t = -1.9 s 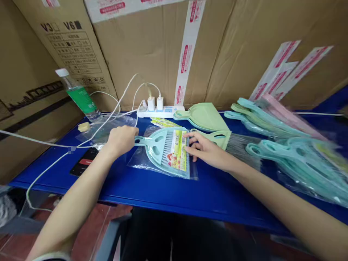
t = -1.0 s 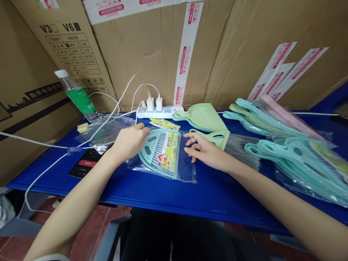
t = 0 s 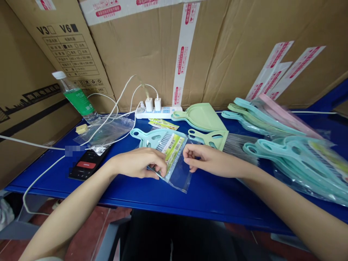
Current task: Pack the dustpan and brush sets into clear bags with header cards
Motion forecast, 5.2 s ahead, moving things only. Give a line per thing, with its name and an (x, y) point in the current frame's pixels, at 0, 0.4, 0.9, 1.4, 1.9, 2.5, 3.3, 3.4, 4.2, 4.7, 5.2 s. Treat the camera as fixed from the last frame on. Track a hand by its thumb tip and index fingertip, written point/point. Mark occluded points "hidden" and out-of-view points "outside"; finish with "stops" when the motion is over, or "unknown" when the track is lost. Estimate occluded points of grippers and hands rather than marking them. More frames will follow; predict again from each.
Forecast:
light blue dustpan and brush set in clear bag with yellow card: (164, 151) (167, 154) (169, 149) (172, 147) stops
left hand: (161, 178)/(161, 182) (151, 179)/(147, 187) (142, 157)/(143, 170) (162, 165)/(165, 160) (151, 159)/(167, 158) (163, 156)/(164, 159) (163, 160)/(163, 166) (164, 160)/(163, 166) (162, 161)/(161, 166) (160, 165)/(163, 166) (159, 164)/(160, 170)
right hand: (183, 159)/(188, 162) (192, 153)/(187, 148) (201, 164)/(200, 163) (194, 164)/(197, 164) (194, 158)/(202, 163) (188, 163)/(192, 163) (180, 161)/(183, 163) (179, 162)/(182, 163) (181, 156)/(185, 160) (189, 159)/(190, 166) (191, 164)/(192, 171)

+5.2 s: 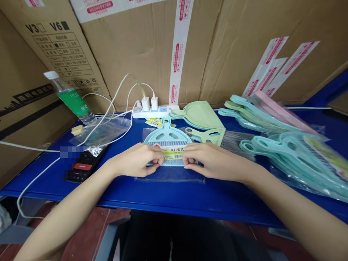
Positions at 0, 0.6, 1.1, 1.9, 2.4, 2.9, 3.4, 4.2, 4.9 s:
right hand: (187, 163)/(189, 170) (184, 161)/(183, 165) (185, 162)/(180, 162) (184, 162)/(181, 162) (184, 163)/(182, 163) (185, 162)/(188, 164) stops

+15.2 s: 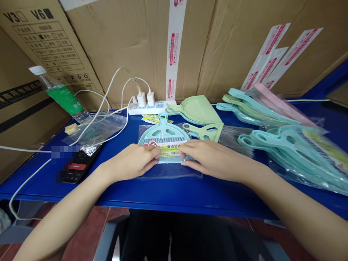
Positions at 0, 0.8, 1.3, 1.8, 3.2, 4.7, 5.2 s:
left hand: (155, 161)/(153, 163) (155, 161)/(153, 163) (155, 160)/(153, 162) (155, 161)/(152, 163) (155, 161)/(153, 163) (164, 177)/(164, 163) (164, 161)/(162, 162)
right hand: (183, 161)/(183, 162) (182, 162)/(184, 162) (183, 161)/(184, 162) (182, 161)/(183, 162) (185, 152)/(180, 152) (188, 183)/(180, 166) (186, 182)/(180, 168)

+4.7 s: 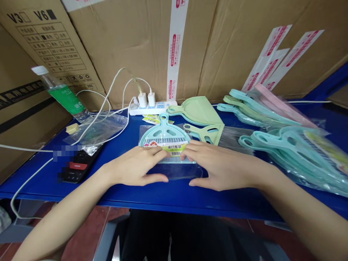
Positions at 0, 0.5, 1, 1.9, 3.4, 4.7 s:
left hand: (165, 177)/(165, 163) (165, 161)/(163, 162) (161, 160)/(160, 162) (144, 164)/(152, 168) (148, 168)/(154, 166) (148, 166)/(157, 161)
right hand: (189, 183)/(181, 166) (187, 183)/(181, 169) (181, 169)/(177, 166) (188, 182)/(183, 170) (190, 169)/(182, 167) (190, 171)/(181, 168)

